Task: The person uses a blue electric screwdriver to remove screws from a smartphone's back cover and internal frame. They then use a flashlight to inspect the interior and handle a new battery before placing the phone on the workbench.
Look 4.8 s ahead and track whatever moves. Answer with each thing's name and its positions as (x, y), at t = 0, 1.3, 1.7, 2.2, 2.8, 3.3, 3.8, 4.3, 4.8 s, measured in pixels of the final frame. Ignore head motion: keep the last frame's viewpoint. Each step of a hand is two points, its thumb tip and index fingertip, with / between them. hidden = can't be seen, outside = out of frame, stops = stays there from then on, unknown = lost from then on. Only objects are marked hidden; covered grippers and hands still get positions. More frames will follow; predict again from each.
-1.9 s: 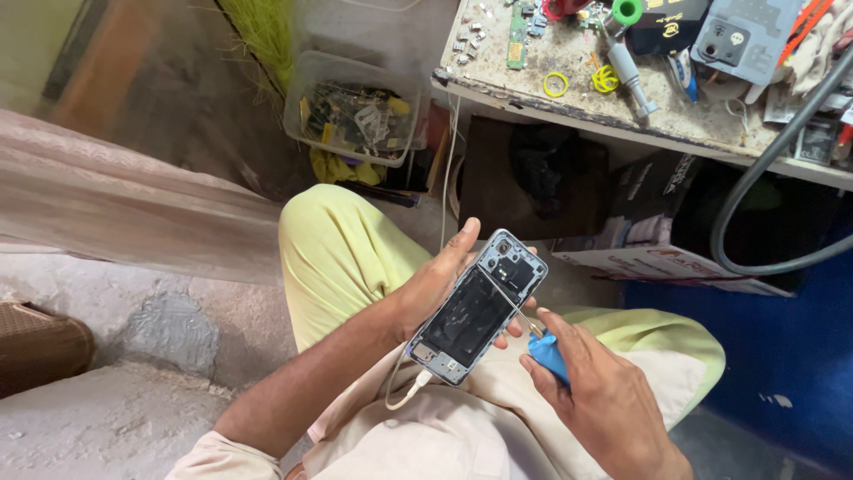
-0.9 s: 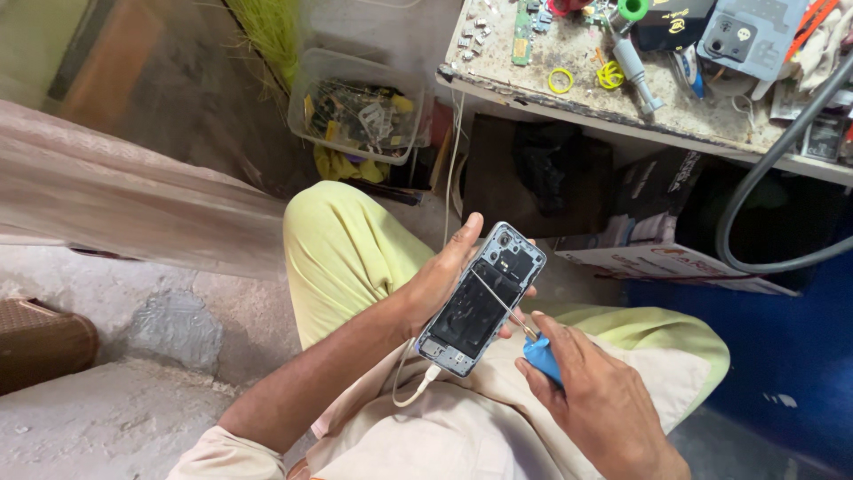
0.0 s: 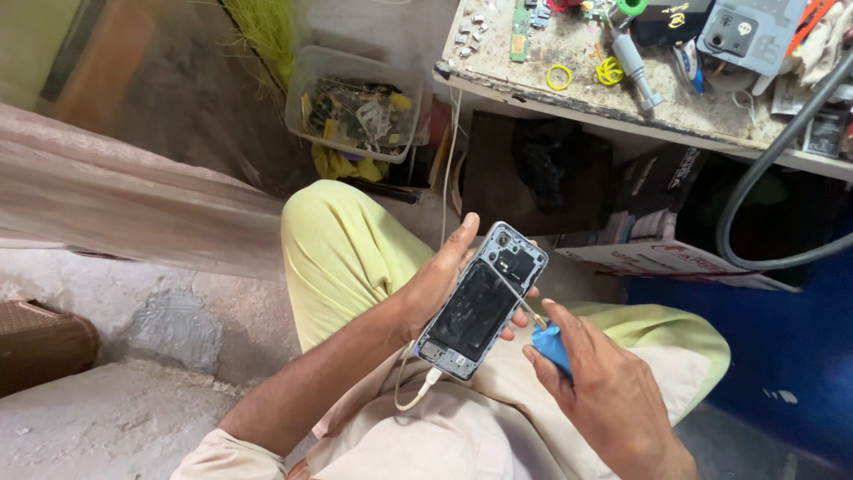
smartphone with exposed back and white cable attached: (481, 301) (482, 303) (484, 303) (477, 309) (467, 317) (471, 319) (485, 314) (482, 331) (499, 335)
blue electric screwdriver: (553, 348) (567, 334) (571, 328) (604, 314) (549, 323) (553, 324) (566, 322) (568, 330) (588, 320)
left hand: (469, 215)/(536, 252) (473, 218)/(536, 257) (474, 220)/(536, 265) (498, 251)/(527, 278) (489, 257)/(483, 247) (501, 247)/(491, 241) (458, 228)/(448, 209) (619, 189)/(618, 182) (596, 160)/(601, 142)
right hand: (530, 356)/(551, 297) (544, 341)/(564, 285) (546, 335)/(574, 285) (564, 318)/(597, 279) (525, 292)/(546, 269) (529, 292)/(554, 267) (550, 287)/(571, 263) (538, 302)/(558, 271) (551, 302)/(565, 268)

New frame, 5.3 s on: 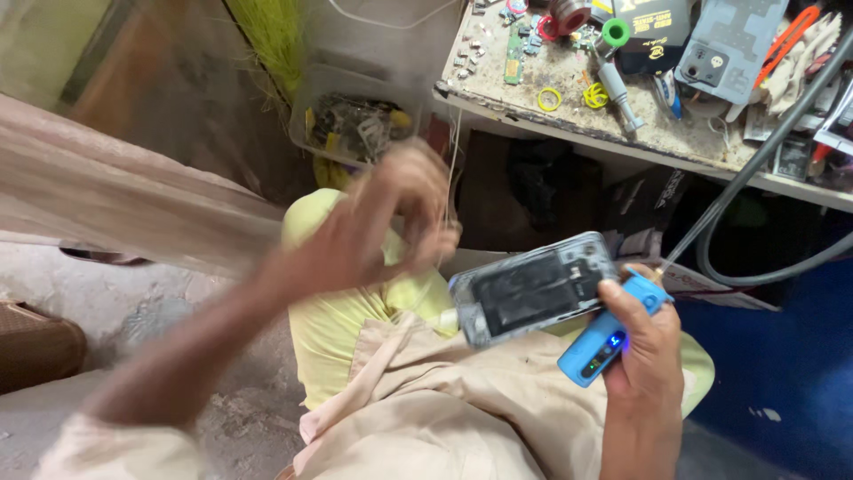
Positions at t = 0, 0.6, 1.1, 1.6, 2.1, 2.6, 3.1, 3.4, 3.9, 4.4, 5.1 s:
smartphone with exposed back and white cable attached: (536, 289) (480, 274) (461, 290) stops
blue electric screwdriver: (612, 329) (538, 374) (533, 350) (500, 339) (487, 340) (489, 342) (481, 346) (482, 347) (478, 348) (472, 348) (480, 350)
left hand: (439, 237)/(416, 215) (464, 254)/(466, 205) (399, 230)/(474, 225) (402, 237)/(475, 231) (401, 240)/(475, 237) (403, 243)/(478, 239) (404, 240)/(478, 233) stops
right hand: (608, 289)/(622, 268) (541, 332)/(546, 316) (514, 347)/(541, 302) (477, 342)/(501, 296) (467, 343)/(491, 300) (467, 346)/(491, 302) (459, 349)/(482, 306) (459, 349)/(483, 305) (455, 349)/(480, 306) (449, 353)/(474, 307) (454, 350)/(481, 309)

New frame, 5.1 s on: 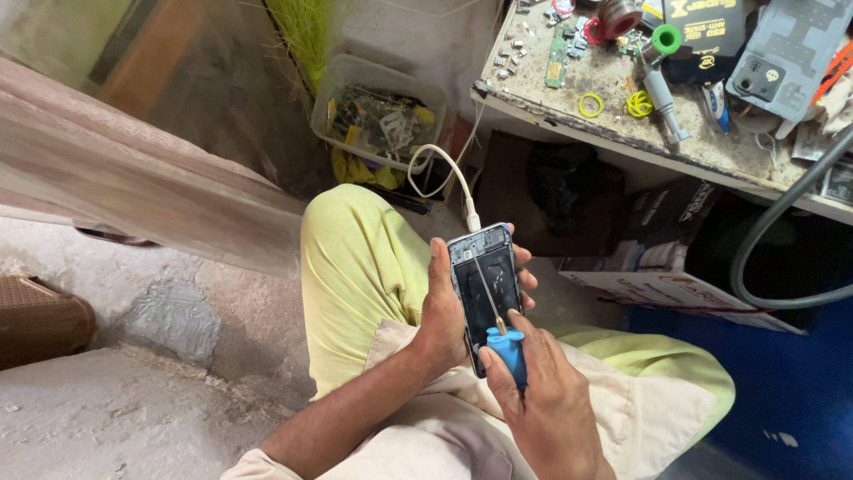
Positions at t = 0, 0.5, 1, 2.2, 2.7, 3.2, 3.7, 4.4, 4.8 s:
smartphone with exposed back and white cable attached: (486, 299) (488, 297) (488, 299) (487, 312) (485, 315) (478, 322) (476, 325) stops
blue electric screwdriver: (509, 357) (504, 355) (509, 352) (520, 354) (536, 347) (547, 353) (554, 346) (546, 351) (556, 345)
left hand: (432, 239)/(509, 230) (432, 238)/(511, 229) (432, 239)/(510, 231) (442, 233)/(524, 246) (452, 233)/(527, 259) (463, 233)/(531, 276) (459, 233)/(528, 282) stops
right hand: (483, 355)/(512, 315) (477, 358)/(508, 310) (485, 353)/(514, 310) (496, 361)/(522, 311) (510, 354)/(535, 304) (527, 361)/(549, 310) (541, 353)/(564, 303) (535, 360)/(558, 310) (544, 353)/(567, 302)

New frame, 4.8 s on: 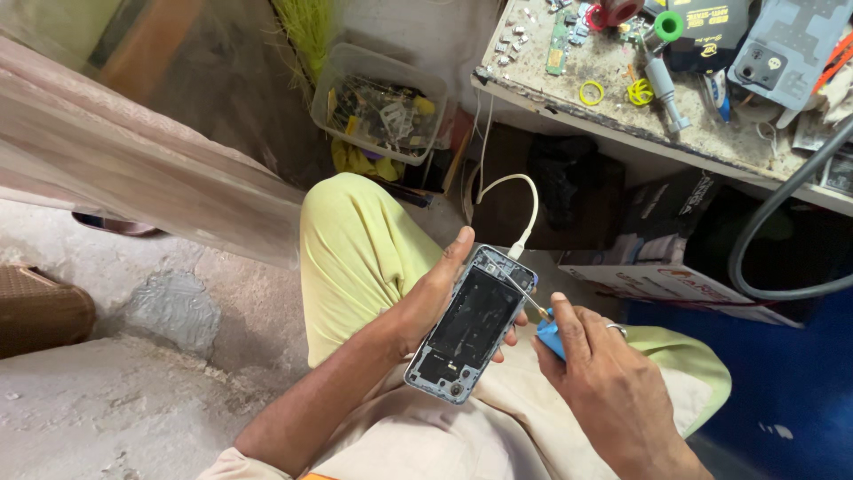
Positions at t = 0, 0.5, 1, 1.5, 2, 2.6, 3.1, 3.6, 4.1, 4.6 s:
smartphone with exposed back and white cable attached: (471, 324) (470, 323) (471, 322) (468, 315) (470, 305) (467, 306) (466, 306) (467, 303) stops
blue electric screwdriver: (553, 340) (544, 348) (541, 352) (525, 377) (515, 385) (513, 389) (508, 399) (509, 398) (510, 399) (503, 411)
left hand: (461, 228)/(529, 282) (461, 229)/(525, 285) (457, 226)/(522, 285) (452, 219)/(521, 276) (454, 212)/(520, 270) (450, 212)/(518, 270) (450, 212)/(517, 269) (451, 213)/(517, 268) (454, 213)/(520, 265) (453, 210)/(514, 259)
right hand: (542, 348)/(565, 297) (532, 356)/(555, 304) (529, 364)/(548, 306) (512, 382)/(530, 332) (502, 394)/(522, 346) (499, 396)/(520, 350) (497, 407)/(514, 359) (498, 409)/(512, 359) (499, 410)/(513, 357) (493, 420)/(509, 371)

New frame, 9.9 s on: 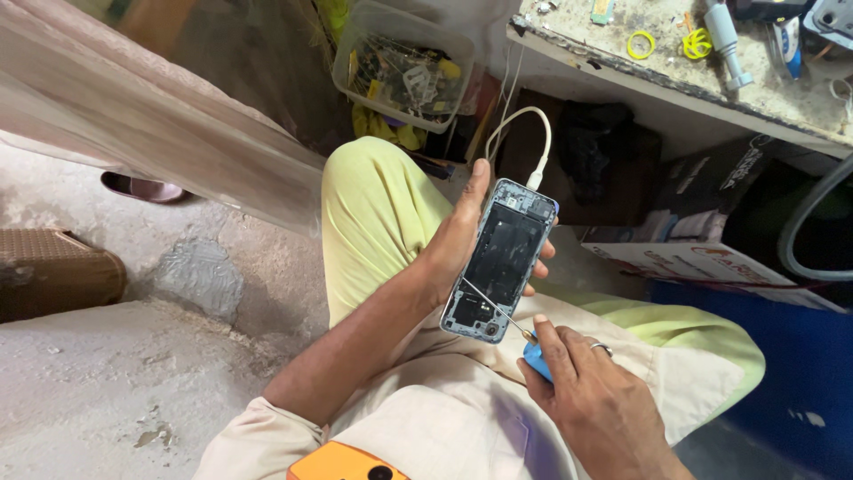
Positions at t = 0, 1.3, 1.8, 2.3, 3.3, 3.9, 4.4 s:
smartphone with exposed back and white cable attached: (500, 260) (503, 269) (501, 268) (502, 269) (511, 273) stops
blue electric screwdriver: (540, 359) (558, 336) (552, 344) (554, 345) (553, 320) (537, 327) (531, 329)
left hand: (474, 162)/(549, 218) (472, 172)/(554, 229) (473, 170)/(555, 228) (475, 169)/(555, 226) (473, 189)/(549, 223) (466, 196)/(552, 213) (460, 199)/(546, 211)
right hand: (526, 365)/(547, 318) (543, 342)/(568, 295) (536, 351)/(562, 299) (537, 351)/(563, 299) (526, 317)/(566, 273) (509, 326)/(548, 283) (505, 327)/(542, 285)

